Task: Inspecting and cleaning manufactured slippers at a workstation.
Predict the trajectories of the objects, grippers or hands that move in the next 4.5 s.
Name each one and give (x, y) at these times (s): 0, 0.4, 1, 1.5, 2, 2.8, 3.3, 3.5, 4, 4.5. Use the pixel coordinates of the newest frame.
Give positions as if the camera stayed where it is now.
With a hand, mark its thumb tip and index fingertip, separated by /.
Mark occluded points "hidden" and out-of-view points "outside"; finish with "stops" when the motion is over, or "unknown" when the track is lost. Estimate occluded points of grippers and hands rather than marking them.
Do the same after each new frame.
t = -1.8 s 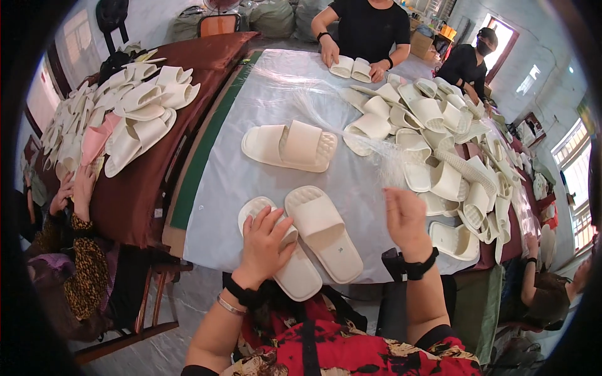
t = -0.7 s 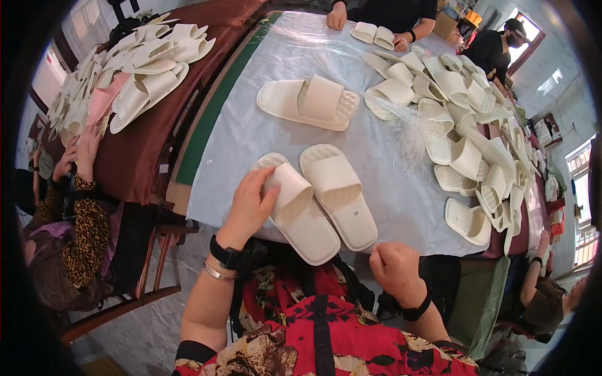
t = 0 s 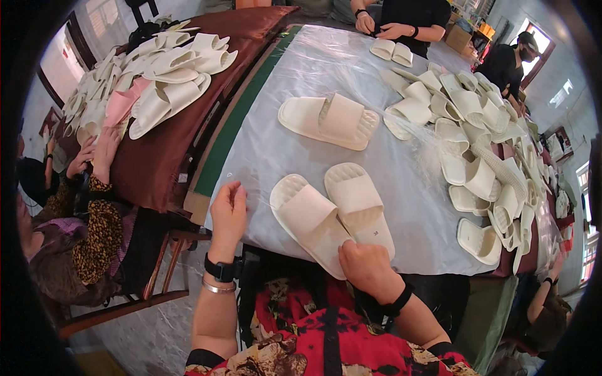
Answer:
cream slide slipper: (310, 224) (311, 222) (352, 252) stops
cream slide slipper: (358, 207) (358, 207) (358, 207) (358, 207) (365, 215) (363, 208) (377, 208) stops
thin clear plastic tie: hidden hidden (360, 318) hidden hidden hidden (339, 198) (337, 202) (347, 215) (350, 219)
left hand: (242, 189)/(239, 181) (270, 195)/(273, 201) (271, 194)/(273, 201) (305, 172)/(304, 174) (354, 180)/(349, 183) (331, 176)/(329, 175) (333, 195)/(333, 192) (325, 202)/(323, 197) (339, 216)/(339, 210) (342, 219)/(343, 213)
right hand: (340, 251)/(351, 256) (344, 256)/(345, 253) (355, 303)/(346, 294) (378, 245)/(383, 254) (368, 241)/(374, 249) (364, 226)/(371, 228) (341, 209)/(343, 197) (349, 210)/(350, 205) (355, 221)/(359, 215) (358, 225)/(365, 220)

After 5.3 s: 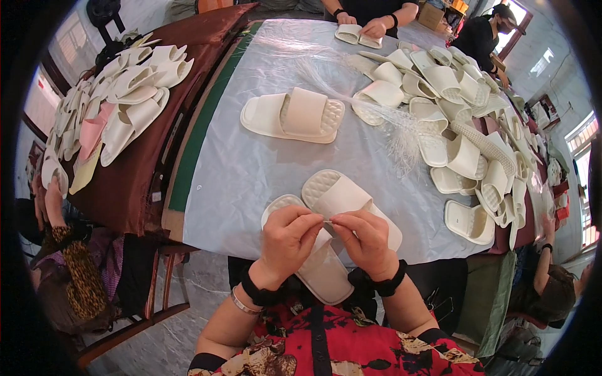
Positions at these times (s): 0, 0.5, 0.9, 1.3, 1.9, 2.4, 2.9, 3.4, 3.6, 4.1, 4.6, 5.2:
cream slide slipper: (318, 258) (318, 258) (318, 258) (318, 258) (318, 258) (318, 258) (318, 258) (318, 258) (318, 258) (351, 262) (557, 130) hidden
cream slide slipper: (350, 204) (350, 204) (350, 204) (350, 204) (350, 204) (350, 204) (350, 204) (347, 207) (351, 210) (393, 169) (560, 108) hidden
cream slide slipper: hidden (199, 175) (199, 175) (199, 175) (199, 175) (199, 175) (199, 175) (199, 175) (199, 175) (199, 175) (199, 173) (216, 182)
left hand: (320, 224)/(319, 217) (322, 226)/(322, 220) (325, 228)/(325, 223) (326, 227)/(326, 224) (326, 227)/(326, 224) (321, 224)/(321, 220) (315, 224)/(316, 222) (278, 203)/(275, 192) (263, 202)/(259, 192) (230, 198)/(230, 194) (193, 189)/(187, 183) (198, 188)/(190, 180)
right hand: (335, 226)/(338, 219) (333, 227)/(334, 220) (334, 229)/(335, 221) (337, 227)/(337, 221) (336, 227)/(335, 222) (331, 223)/(330, 214) (326, 227)/(325, 220) (367, 233)/(375, 211) (379, 240)/(397, 210) (428, 197)/(440, 187) (497, 156)/(506, 151) (391, 175)/(401, 174)

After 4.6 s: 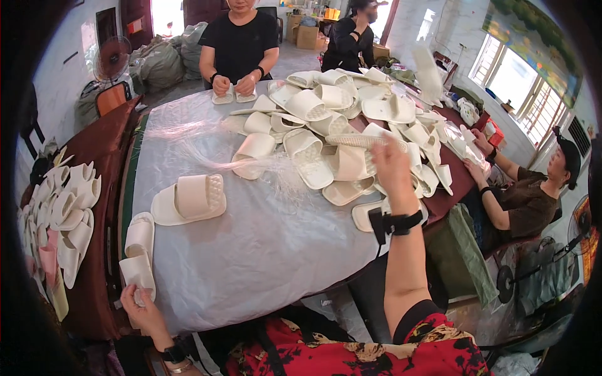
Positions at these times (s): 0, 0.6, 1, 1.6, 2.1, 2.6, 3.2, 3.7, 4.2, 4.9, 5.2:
cream slide slipper: (140, 237) (144, 242) (147, 244) (200, 253) (219, 271) stops
cream slide slipper: (137, 274) (151, 278) (157, 286) (203, 314) (250, 342) hidden hidden hidden hidden hidden hidden
left hand: (141, 289)/(135, 286) (145, 287)/(136, 283) (171, 273)/(152, 265) (244, 339)/(222, 326) (261, 327)/(256, 317) (248, 318)/(229, 298) (252, 320)/(243, 306) (267, 336)/(260, 334) (265, 339)/(258, 336) (264, 319)/(263, 317) (257, 316)/(257, 312)
right hand: (375, 146)/(385, 135) (281, 216)/(290, 210) (248, 268)/(248, 256) (239, 257)/(234, 232) (280, 312)/(260, 294) (282, 302)/(257, 290) (284, 302)/(260, 287) (278, 292)/(258, 278) (284, 285)/(259, 275) (296, 289)/(270, 278) (299, 300)/(275, 287)

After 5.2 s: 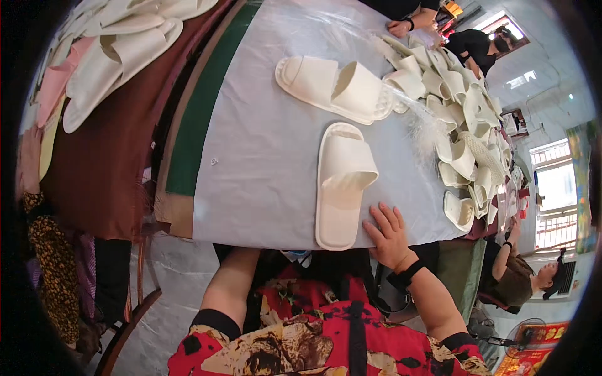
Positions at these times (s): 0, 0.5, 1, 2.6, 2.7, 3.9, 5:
left hand: (290, 236)/(286, 230) (301, 238)/(297, 234) (297, 247)/(292, 243) (293, 242)/(289, 237) (293, 241)/(289, 236) (254, 177)/(248, 165) (285, 328)/(281, 316)
right hand: (370, 244)/(363, 223) (378, 229)/(371, 210) (375, 227)/(369, 207) (377, 228)/(371, 209) (377, 227)/(370, 209) (378, 235)/(375, 212) (360, 297)/(357, 273)

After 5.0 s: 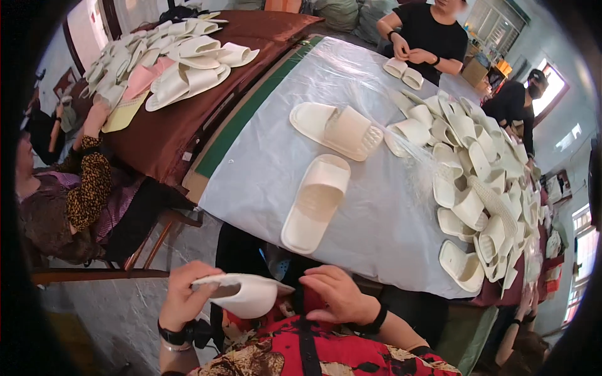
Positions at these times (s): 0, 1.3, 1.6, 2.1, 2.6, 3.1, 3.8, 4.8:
cream slide slipper: (243, 292) (372, 202) stops
left hand: (218, 284)/(220, 273) (245, 265)/(226, 247) (238, 281)/(220, 266) (246, 280)/(227, 266) (237, 259)/(217, 249) (239, 236)/(218, 231) (250, 247)/(229, 235) (290, 243)/(285, 238)
right hand: (307, 309)/(306, 279) (295, 279)/(295, 274) (264, 246)/(264, 233) (268, 246)/(272, 241) (260, 262)/(262, 262) (256, 257)/(254, 252) (254, 270)/(260, 270) (394, 210)/(403, 206)

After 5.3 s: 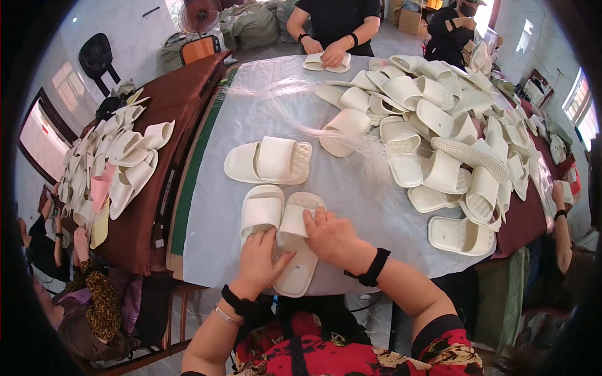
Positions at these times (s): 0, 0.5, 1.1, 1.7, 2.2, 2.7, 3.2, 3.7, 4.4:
cream slide slipper: (261, 221) (261, 217) (252, 221) (229, 237) (229, 237) (229, 237) (229, 237) (229, 237) (253, 271)
bundle of clear plastic ties: (357, 142) (347, 139) (325, 165) (325, 165) (356, 159) stops
thin clear plastic tie: hidden hidden hidden hidden (322, 153) (335, 226) (306, 274) (283, 237) (264, 243)
left hand: (288, 251)/(274, 229) (286, 238)/(278, 234) (290, 229)/(280, 233) (297, 231)/(295, 225) (317, 174)/(318, 159) (323, 231)/(326, 213) (293, 270)/(297, 266) (250, 198)/(252, 191) (240, 234)/(244, 220)
right hand: (310, 238)/(312, 213) (353, 167)/(356, 168) (335, 300)/(343, 301) (306, 334)/(307, 331) (337, 350)/(341, 348) (350, 306)/(346, 299) (318, 288)/(317, 282) (318, 285)/(323, 286) (287, 272)/(297, 275)

